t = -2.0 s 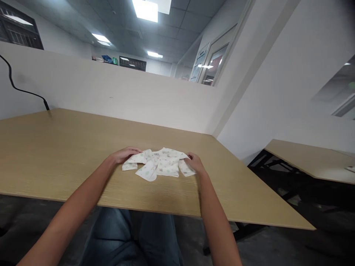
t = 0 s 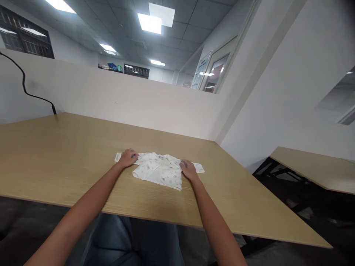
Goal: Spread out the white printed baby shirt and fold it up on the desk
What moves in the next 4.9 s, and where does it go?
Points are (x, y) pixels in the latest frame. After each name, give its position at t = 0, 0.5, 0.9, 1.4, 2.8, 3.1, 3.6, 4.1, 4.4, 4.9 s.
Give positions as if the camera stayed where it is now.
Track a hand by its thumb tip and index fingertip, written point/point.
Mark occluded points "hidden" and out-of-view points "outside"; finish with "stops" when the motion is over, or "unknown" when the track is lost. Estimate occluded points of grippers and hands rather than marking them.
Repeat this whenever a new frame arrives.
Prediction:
right hand: (181, 164)/(180, 161) (182, 165)/(184, 163) (182, 165)/(184, 162) (182, 165)/(184, 163) (146, 184)/(146, 178) (156, 178)/(159, 179) (162, 195)/(169, 193) (166, 186)/(170, 187) (164, 191)/(166, 194) (163, 166)/(161, 165)

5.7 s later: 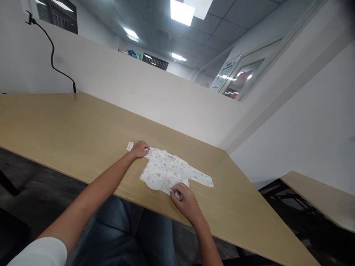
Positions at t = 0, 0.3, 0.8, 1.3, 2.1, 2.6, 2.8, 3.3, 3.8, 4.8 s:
left hand: (148, 151)/(149, 151) (148, 151)/(149, 151) (148, 151)/(149, 151) (150, 153)/(150, 149) (164, 181)/(166, 161) (164, 181)/(165, 158) (164, 181)/(165, 158) (163, 181)/(164, 157) (170, 170)/(166, 157) (148, 148)/(146, 145)
right hand: (173, 192)/(173, 194) (169, 193)/(170, 193) (165, 187)/(161, 187) (186, 173)/(187, 168) (172, 166)/(169, 161) (169, 157)/(168, 158) (170, 158)/(168, 157) (171, 157)/(168, 154) (169, 168)/(172, 160) (189, 165)/(190, 163)

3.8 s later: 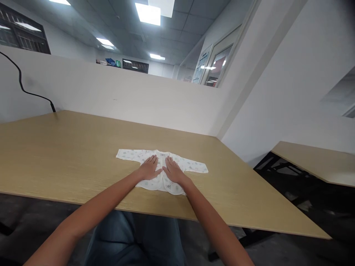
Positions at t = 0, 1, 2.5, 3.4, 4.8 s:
left hand: (163, 169)/(158, 158) (139, 153)/(137, 149) (141, 154)/(139, 159) (141, 154)/(139, 159) (158, 166)/(161, 160)
right hand: (163, 167)/(165, 158) (183, 160)/(184, 157) (184, 160)/(182, 162) (184, 160)/(181, 162) (165, 167)/(164, 160)

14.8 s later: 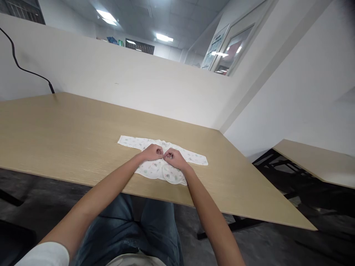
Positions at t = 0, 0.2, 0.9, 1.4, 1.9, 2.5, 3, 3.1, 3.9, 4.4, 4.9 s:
left hand: (163, 157)/(162, 157) (161, 157)/(162, 157) (161, 150)/(161, 150) (159, 141)/(156, 144) (162, 159)/(162, 159) (163, 152)/(161, 153) (162, 161)/(160, 161) stops

